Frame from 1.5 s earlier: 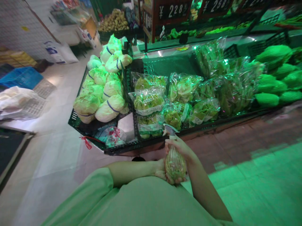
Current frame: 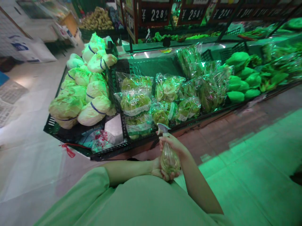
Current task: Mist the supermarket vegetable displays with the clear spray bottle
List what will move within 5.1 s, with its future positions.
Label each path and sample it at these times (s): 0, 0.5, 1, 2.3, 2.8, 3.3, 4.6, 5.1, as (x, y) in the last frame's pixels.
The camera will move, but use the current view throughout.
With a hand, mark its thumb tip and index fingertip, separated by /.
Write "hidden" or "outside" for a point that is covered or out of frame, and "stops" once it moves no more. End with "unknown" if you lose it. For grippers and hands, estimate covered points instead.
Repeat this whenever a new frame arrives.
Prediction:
clear spray bottle: (168, 154) (173, 150) (172, 132) (155, 114) (173, 116) (192, 107) (207, 125) (198, 137)
left hand: (172, 155)/(178, 166) (173, 154)/(179, 165) (165, 133)/(174, 145) (151, 120)/(155, 129) (168, 122)/(175, 129) (184, 113)/(195, 119) (207, 130)/(218, 137) (198, 138)/(207, 146)
right hand: (163, 138)/(160, 135) (175, 135)/(173, 136) (177, 114)/(173, 112) (158, 97)/(156, 96) (173, 100)/(172, 100) (194, 89)/(190, 90) (202, 112)/(198, 111) (193, 121)/(190, 121)

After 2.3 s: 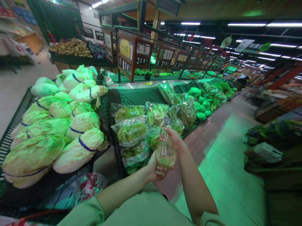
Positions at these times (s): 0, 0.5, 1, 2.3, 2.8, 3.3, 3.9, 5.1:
clear spray bottle: (166, 146) (177, 144) (188, 134) (202, 148) (199, 160) (203, 168) (201, 160) (208, 141)
left hand: (161, 153)/(169, 162) (172, 150)/(181, 157) (182, 139)/(193, 144) (202, 152)/(212, 157) (197, 160)/(207, 167) (202, 172)/(210, 179) (202, 166)/(209, 170) (206, 143)/(213, 148)
right hand: (166, 130)/(162, 129) (174, 130)/(171, 129) (187, 120)/(183, 120) (196, 137)/(192, 137) (192, 146)/(190, 147) (200, 153)/(200, 155) (200, 149)/(201, 152) (205, 132)/(202, 130)

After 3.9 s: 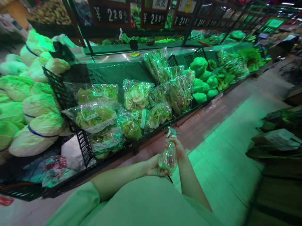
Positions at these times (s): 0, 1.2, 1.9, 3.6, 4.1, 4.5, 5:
clear spray bottle: (168, 152) (188, 129) (200, 126) (184, 107) (199, 117) (214, 116) (219, 113)
left hand: (168, 158)/(173, 164) (186, 131)/(194, 136) (199, 129)/(206, 133) (180, 113)/(186, 117) (198, 118)/(203, 122) unknown
right hand: (171, 139)/(170, 143) (186, 118)/(182, 116) (196, 117)/(192, 116) (182, 95)/(178, 93) (195, 109)/(191, 107) (208, 110)/(206, 110) (214, 105)/(214, 107)

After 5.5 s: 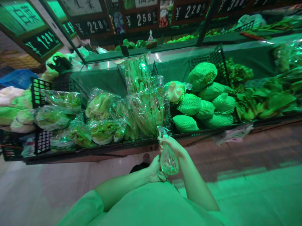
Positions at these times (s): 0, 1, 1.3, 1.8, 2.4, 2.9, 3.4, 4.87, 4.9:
clear spray bottle: (168, 154) (168, 143) (167, 135) (159, 124) (140, 111) (140, 106) (124, 93) (112, 78) (112, 78)
right hand: (163, 140)/(160, 139) (168, 126)/(163, 124) (167, 118)/(163, 117) (158, 108)/(155, 107) (136, 94)/(134, 93) (140, 87)/(138, 87) (119, 77)/(118, 79) (112, 64)/(111, 68) (112, 63)/(111, 67)

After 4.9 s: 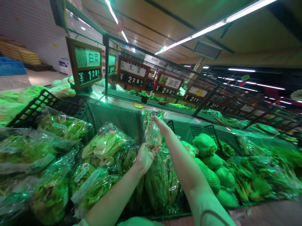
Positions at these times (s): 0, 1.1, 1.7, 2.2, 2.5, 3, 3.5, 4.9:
clear spray bottle: (152, 132) (189, 206) outside outside outside outside outside (239, 211)
left hand: (150, 143)/(154, 142) (178, 198)/(193, 207) outside outside outside outside outside (231, 211)/outside
right hand: (154, 118)/(151, 120) (194, 186)/(188, 172) (192, 215)/(189, 202) outside outside outside outside (234, 186)/(229, 184)

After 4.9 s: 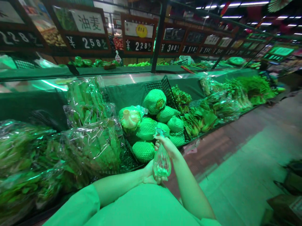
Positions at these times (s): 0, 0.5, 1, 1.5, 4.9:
clear spray bottle: (161, 158) (154, 152) (150, 149) (151, 148) (134, 150)
left hand: (159, 158)/(167, 167) (152, 154)/(157, 166) unknown
right hand: (159, 138)/(157, 138) (155, 133)/(152, 131) (150, 132)/(149, 134) (150, 131)/(149, 133) (124, 131)/(124, 127)

